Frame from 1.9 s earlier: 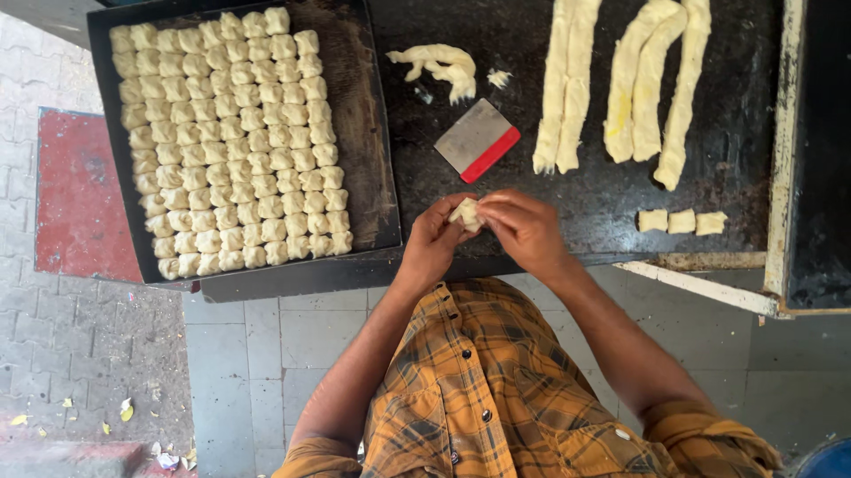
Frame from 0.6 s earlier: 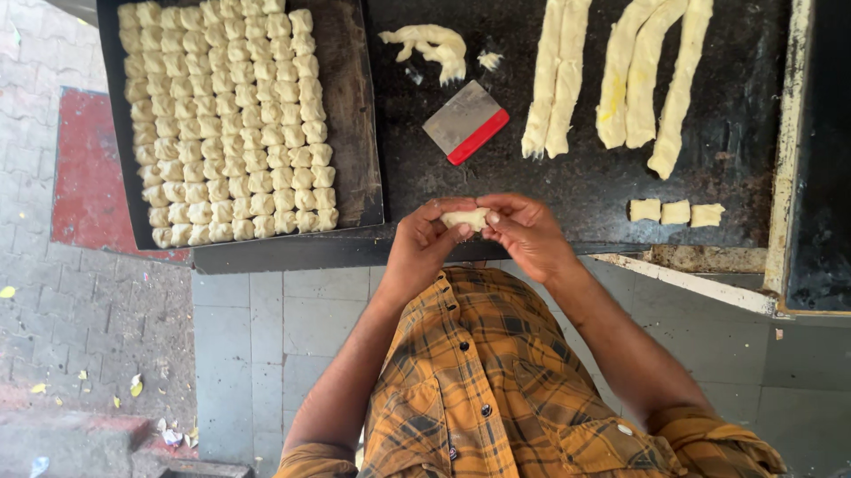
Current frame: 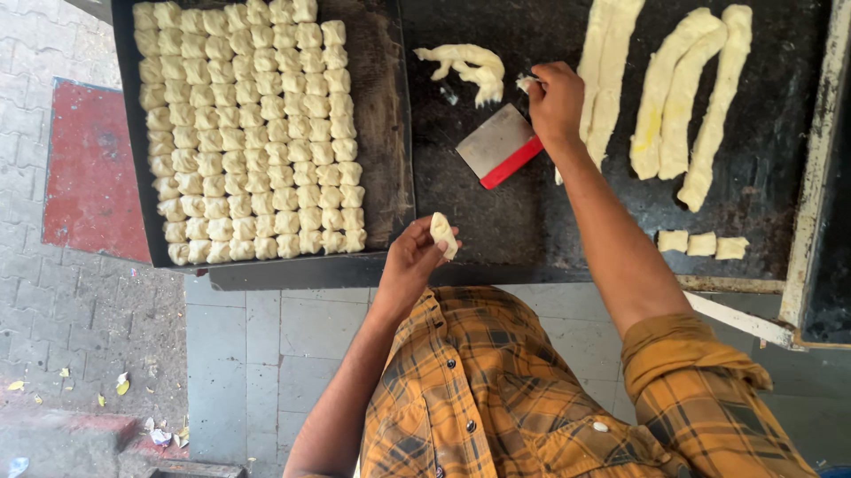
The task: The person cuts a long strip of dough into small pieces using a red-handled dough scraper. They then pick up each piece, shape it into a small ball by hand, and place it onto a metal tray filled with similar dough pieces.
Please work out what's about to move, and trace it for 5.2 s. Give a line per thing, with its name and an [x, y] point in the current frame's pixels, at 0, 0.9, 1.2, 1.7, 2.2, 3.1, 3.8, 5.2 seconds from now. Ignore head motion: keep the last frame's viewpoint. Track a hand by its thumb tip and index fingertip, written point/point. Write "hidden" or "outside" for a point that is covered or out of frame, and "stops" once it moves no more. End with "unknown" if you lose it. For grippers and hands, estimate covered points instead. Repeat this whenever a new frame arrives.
small dough piece: [443, 235] [487, 239] [509, 277] [491, 275] [468, 263] [316, 18] stops
small dough piece: [673, 242] [673, 242] [673, 242] [673, 242] [673, 242] [673, 242] [673, 242] [443, 253]
left hand: [445, 242]/[445, 220] [485, 251]/[480, 206] [509, 285]/[499, 228] [473, 270]/[493, 257] [468, 265]/[475, 241] [285, 240]/[301, 228] [429, 232]/[444, 223] [443, 253]/[446, 241]
right hand: [533, 80]/[532, 67] [496, 249]/[490, 235] [531, 263]/[521, 235] [491, 304]/[484, 288] [498, 258]/[466, 235] [315, 7]/outside [628, 192]/[623, 179] [501, 103]/[498, 93]

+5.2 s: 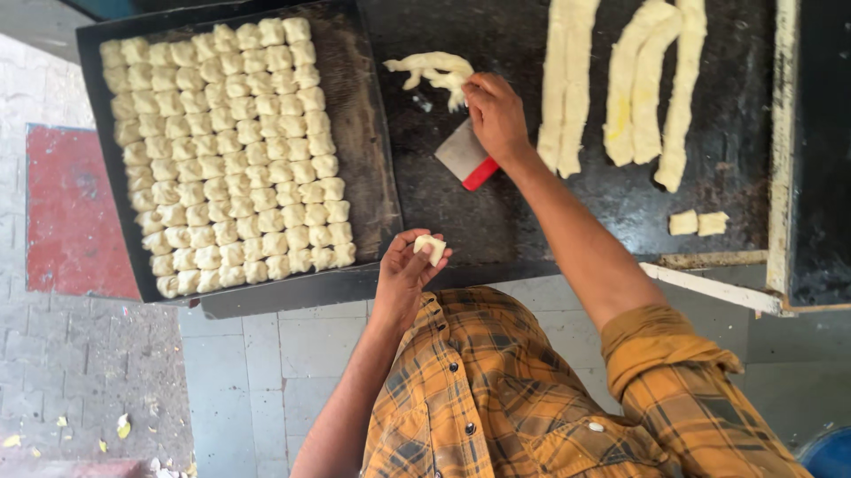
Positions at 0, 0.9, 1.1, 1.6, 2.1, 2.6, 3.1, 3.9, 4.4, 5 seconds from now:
small dough piece: [429, 248] [404, 238] [424, 227] [474, 245] [495, 266] [507, 266] [519, 266] [505, 222] [483, 241] [477, 259]
tiny dough scrap: [459, 98] [469, 120] [455, 180] hidden hidden hidden hidden hidden hidden hidden
left hand: [426, 245]/[429, 233] [387, 235]/[383, 214] [413, 226]/[409, 205] [490, 269]/[489, 228] [508, 275]/[515, 255] [536, 293]/[540, 269] [550, 285]/[542, 253] [524, 230]/[525, 207] [494, 254]/[484, 226] [483, 266]/[481, 238]
right hand: [469, 98]/[465, 88] [469, 114]/[458, 108] [463, 189]/[455, 162] [502, 264]/[485, 254] [521, 282]/[514, 268] [540, 284]/[532, 240] [552, 265]/[550, 260] [814, 309]/[826, 292] [763, 283]/[769, 264] [485, 260]/[475, 251]

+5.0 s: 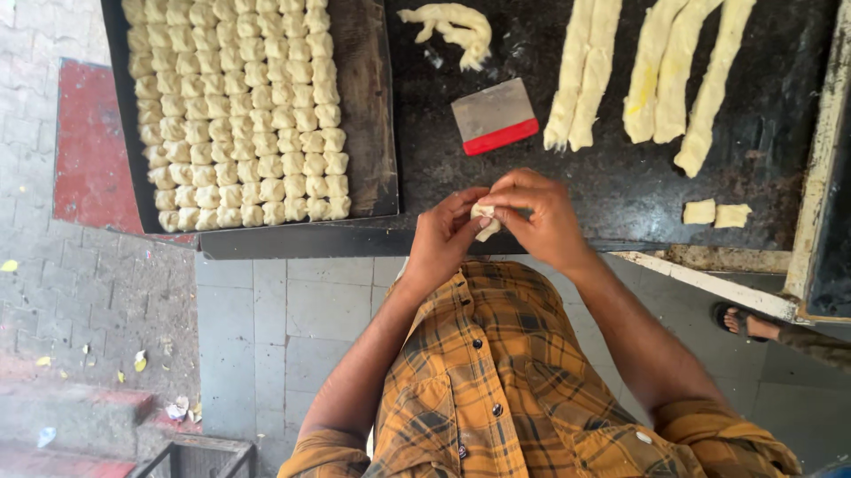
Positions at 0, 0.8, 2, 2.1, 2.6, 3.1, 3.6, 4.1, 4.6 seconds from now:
small dough piece: [485, 220] [402, 184] [373, 206] stops
small dough piece: [699, 211] [699, 211] [699, 211] [699, 211] [700, 206] [572, 223] [459, 214] [428, 199] [437, 181]
tiny dough scrap: hidden hidden hidden hidden hidden hidden hidden [481, 55] [483, 119]
left hand: [487, 220]/[488, 192] [351, 174]/[373, 161] [297, 163]/[311, 155] [329, 164]/[344, 156] [488, 185]/[497, 182] [599, 225]/[604, 210] [465, 203]/[466, 196] [418, 190]/[423, 177] [431, 173]/[431, 155]
right hand: [490, 213]/[480, 202] [381, 178]/[369, 155] [416, 171]/[414, 152] [503, 157]/[508, 142] [724, 206]/[725, 189] [589, 233]/[608, 212] [521, 67]/[523, 49] [488, 66]/[484, 58] [499, 128]/[497, 82]

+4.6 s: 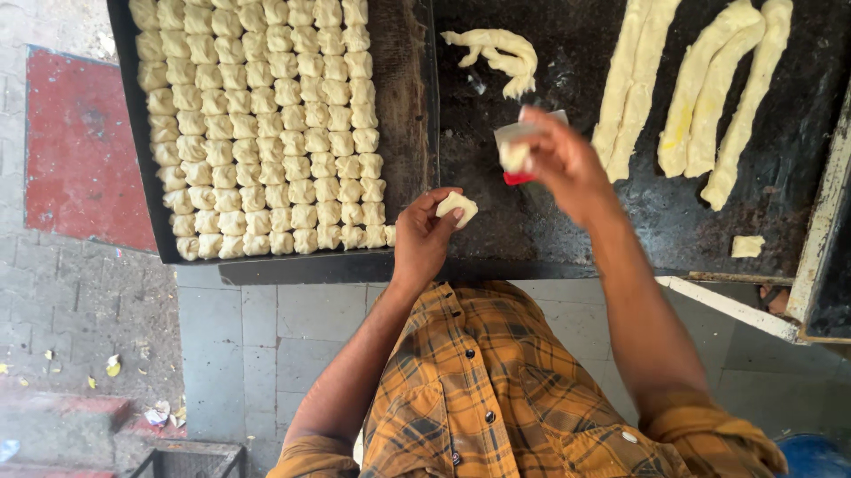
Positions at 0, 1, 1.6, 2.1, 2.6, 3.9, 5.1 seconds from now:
small dough piece: [456, 208] [571, 255] [577, 263] [548, 271] [522, 254] [387, 213] [402, 213]
small dough piece: [747, 246] [747, 246] [747, 246] [747, 246] [747, 246] [747, 246] [638, 258]
left hand: [462, 210]/[460, 191] [561, 252]/[572, 230] [579, 273]/[584, 250] [549, 272]/[547, 241] [503, 243]/[516, 236] [307, 194]/[317, 184] [679, 281]/[674, 244]
right hand: [530, 166]/[528, 119] [566, 274]/[567, 259] [595, 266]/[563, 235] [547, 253]/[541, 245] [517, 270]/[520, 248] [387, 209]/[390, 188] [682, 268]/[704, 244]

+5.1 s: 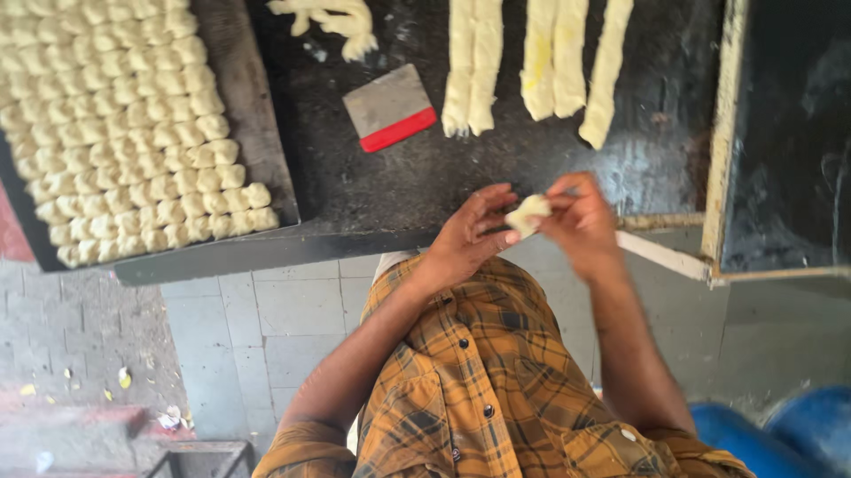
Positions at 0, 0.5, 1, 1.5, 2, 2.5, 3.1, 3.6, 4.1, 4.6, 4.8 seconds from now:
small dough piece: [528, 215] [363, 212] [319, 214] [346, 193] [420, 220] [454, 221] [433, 226] [402, 223] [350, 222] [252, 171] [259, 183]
left hand: [510, 231]/[509, 193] [353, 210]/[355, 196] [299, 217]/[303, 200] [326, 197]/[329, 179] [410, 229]/[407, 187] [438, 225]/[454, 209] [430, 241]/[421, 207] [383, 223]/[401, 205] [351, 234]/[336, 195] [149, 239]/[151, 220] [161, 239]/[162, 222]
right hand: [534, 218]/[551, 190] [388, 73]/[384, 58] [355, 53]/[348, 44] [353, 196]/[349, 155] [437, 224]/[430, 199] [450, 256]/[446, 236] [441, 220]/[437, 208] [396, 257]/[382, 237] [355, 223]/[339, 187] [249, 177]/[243, 160] [252, 190]/[253, 177]

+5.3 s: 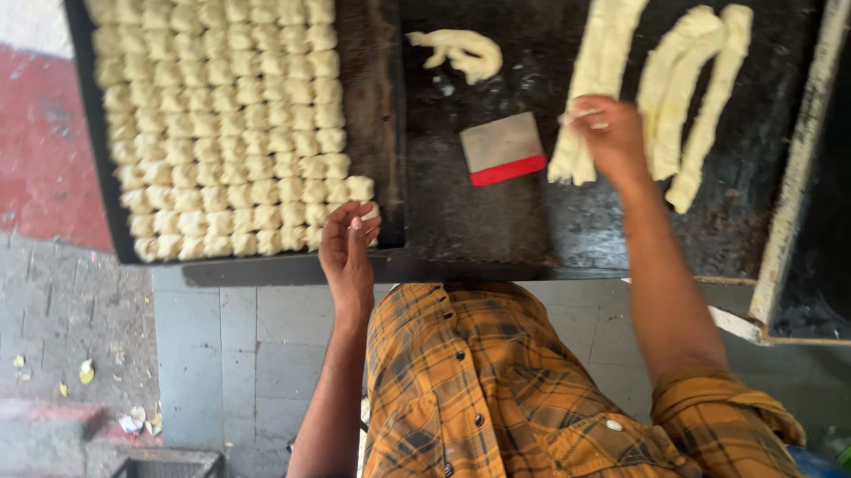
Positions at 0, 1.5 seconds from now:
long dough strip: [711, 109] [607, 213]
left hand: [357, 218]/[359, 205] [600, 187]/[638, 201]
right hand: [567, 122]/[575, 107] [663, 202]/[688, 158]

